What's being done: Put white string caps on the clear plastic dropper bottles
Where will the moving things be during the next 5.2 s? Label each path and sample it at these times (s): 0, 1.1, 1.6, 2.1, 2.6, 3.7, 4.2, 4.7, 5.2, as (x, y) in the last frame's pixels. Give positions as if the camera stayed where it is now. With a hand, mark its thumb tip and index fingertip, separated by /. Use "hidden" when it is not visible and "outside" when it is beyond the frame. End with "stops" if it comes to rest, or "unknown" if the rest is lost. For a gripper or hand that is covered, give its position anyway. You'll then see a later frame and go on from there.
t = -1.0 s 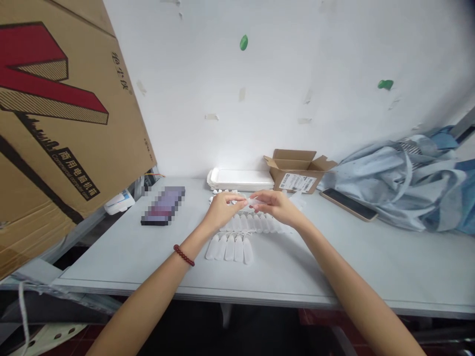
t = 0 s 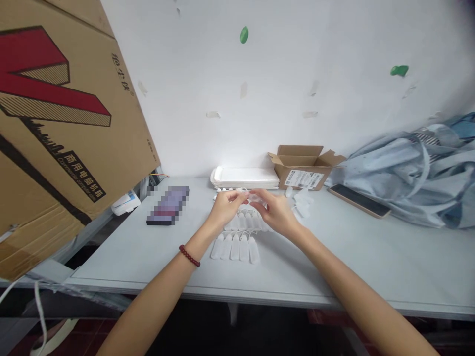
clear plastic dropper bottle: (253, 199) (255, 203) (257, 212) (266, 241) (265, 252) stops
left hand: (249, 192)/(250, 201) (260, 210)/(262, 198) (265, 222)/(265, 206) (269, 261)/(267, 242) (267, 275)/(262, 254) (252, 217)/(253, 213) (243, 193)/(250, 193) (258, 195)/(263, 195) (250, 192)/(254, 193)
right hand: (254, 201)/(249, 194) (257, 199)/(263, 198) (257, 209)/(265, 211) (277, 240)/(278, 247) (278, 243)/(275, 250) (276, 229)/(279, 232) (294, 191)/(288, 191) (294, 191)/(288, 187) (293, 197)/(281, 190)

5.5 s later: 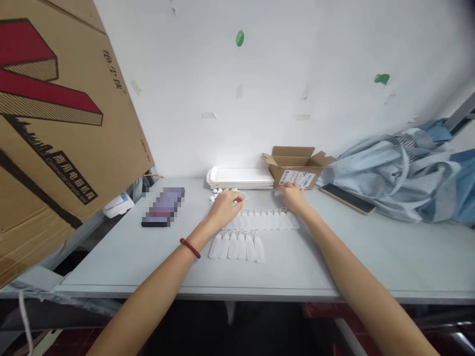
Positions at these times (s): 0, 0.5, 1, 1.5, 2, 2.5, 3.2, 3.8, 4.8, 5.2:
clear plastic dropper bottle: hidden hidden hidden (273, 193) (246, 201) (249, 201) (251, 199) (251, 194) (254, 194) (252, 202)
small white string cap: (243, 199) (240, 198) (239, 196) (240, 195) (241, 197) (244, 195) (247, 194) (248, 189) (252, 188) hidden
left hand: (240, 202)/(245, 204) (237, 201)/(241, 204) (237, 200)/(241, 201) (239, 198)/(241, 198) (238, 198)/(241, 197) (244, 197)/(248, 196) (247, 198)/(253, 197) (249, 199)/(252, 193) (249, 202)/(257, 194) (258, 209)/(258, 194)
right hand: (288, 197)/(277, 190) (289, 198)/(276, 193) (286, 196)/(273, 190) (278, 194)/(271, 190) (248, 205)/(244, 199) (251, 206)/(242, 202) (251, 204)/(243, 195) (253, 197)/(250, 190) (254, 195)/(254, 190) (253, 198)/(255, 196)

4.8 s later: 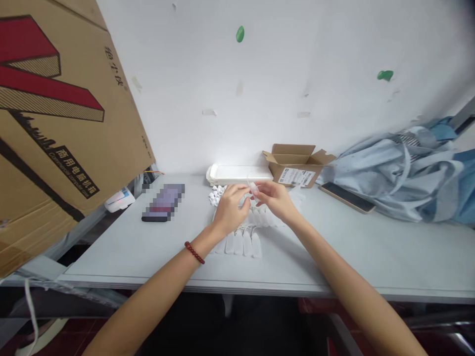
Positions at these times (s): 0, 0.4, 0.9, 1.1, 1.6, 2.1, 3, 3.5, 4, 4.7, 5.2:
clear plastic dropper bottle: (252, 191) (250, 199) (257, 211) (268, 232) (263, 245) stops
clear plastic dropper bottle: hidden hidden hidden hidden hidden hidden (292, 194) (293, 194) (291, 195) (267, 191) (260, 194)
small white string cap: (250, 185) hidden hidden hidden hidden hidden (260, 231) stops
left hand: (247, 198)/(254, 191) (256, 206)/(256, 191) (260, 219)/(264, 204) (270, 244)/(274, 227) (269, 260)/(269, 245) (268, 242)/(261, 228) (232, 191)/(239, 192) (235, 193)/(240, 194) (237, 192)/(245, 190) (234, 192)/(239, 191) (237, 192)/(241, 192)
right hand: (252, 191)/(252, 187) (251, 194)/(253, 193) (257, 203)/(262, 210) (270, 222)/(276, 231) (275, 233)/(275, 241) (274, 228)/(272, 234) (296, 200)/(297, 202) (290, 204)/(300, 211) (287, 205)/(297, 211) (266, 195)/(269, 196) (259, 199)/(261, 197)

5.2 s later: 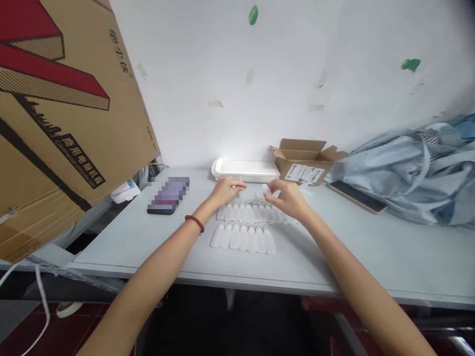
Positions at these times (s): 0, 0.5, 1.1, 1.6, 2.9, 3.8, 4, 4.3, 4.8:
clear plastic dropper bottle: (266, 190) (266, 189) (258, 191) (260, 189) (258, 192) (261, 191) (258, 193) (258, 196) (276, 227)
small white string cap: (244, 186) (244, 183) (250, 182) (240, 176) (255, 182) (263, 182) hidden hidden hidden
left hand: (242, 187)/(247, 188) (244, 186)/(243, 184) (253, 184)/(247, 182) (243, 178)/(237, 175) (257, 190)/(254, 181) (261, 195)/(268, 187) (262, 199)/(268, 186) (264, 202)/(268, 188) (281, 239)/(279, 217)
right hand: (266, 195)/(267, 193) (266, 193)/(266, 191) (253, 197)/(250, 192) (259, 191)/(258, 188) (256, 196)/(252, 182) (261, 186)/(267, 183) (260, 187)/(267, 184) (258, 190)/(266, 187) (280, 217)/(282, 221)

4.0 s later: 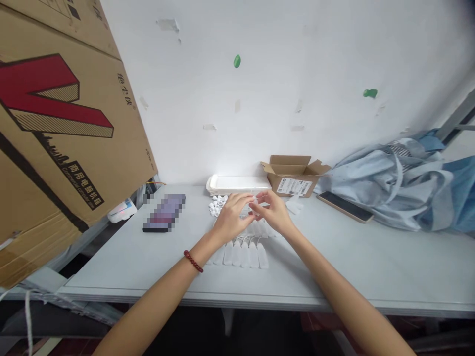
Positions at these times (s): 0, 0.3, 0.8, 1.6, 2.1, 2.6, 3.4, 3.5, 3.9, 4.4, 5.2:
clear plastic dropper bottle: (250, 208) (250, 211) (268, 240) (270, 253) stops
clear plastic dropper bottle: hidden hidden hidden (294, 206) (294, 206) (294, 206) (288, 206) (285, 199) (254, 208) (249, 208) (250, 209)
left hand: (253, 213)/(258, 201) (255, 216)/(258, 202) (272, 252)/(269, 230) (276, 271)/(272, 253) (252, 223)/(252, 222) (230, 208)/(240, 209) (236, 202)/(240, 200) (236, 201)/(238, 199) (242, 200)/(242, 197) (246, 204)/(245, 199) (251, 206)/(248, 200)
right hand: (251, 202)/(258, 199) (249, 205)/(257, 201) (270, 230)/(273, 234) (276, 247)/(275, 253) (276, 227)/(279, 232) (298, 203)/(295, 202) (289, 207)/(288, 204) (286, 203)/(284, 199) (256, 212)/(253, 208) (253, 213)/(251, 208) (250, 213)/(248, 202)

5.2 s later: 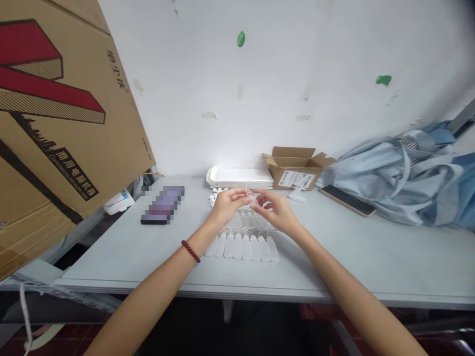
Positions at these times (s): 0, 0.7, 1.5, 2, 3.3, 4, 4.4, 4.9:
clear plastic dropper bottle: (253, 201) (257, 206) (280, 231) (284, 252) (281, 248) stops
clear plastic dropper bottle: (297, 197) (297, 197) (297, 197) (297, 197) (298, 194) (282, 188) (257, 199) (261, 197)
small white string cap: (248, 192) (256, 193) (280, 217) hidden (277, 234) stops
small white string cap: hidden hidden (253, 200) (253, 200) (255, 199) (244, 186) (250, 193) (257, 192)
left hand: (254, 198)/(251, 192) (254, 207)/(262, 199) (287, 245)/(287, 222) (291, 270)/(289, 247) (244, 203)/(254, 202) (234, 193)/(244, 189) (247, 199)/(257, 195) (253, 198)/(260, 192)
right hand: (253, 205)/(251, 194) (258, 201)/(265, 200) (281, 224)/(285, 226) (292, 242)/(290, 248) (303, 197)/(298, 191) (283, 195)/(281, 190) (260, 204)/(257, 196) (263, 205)/(260, 192)

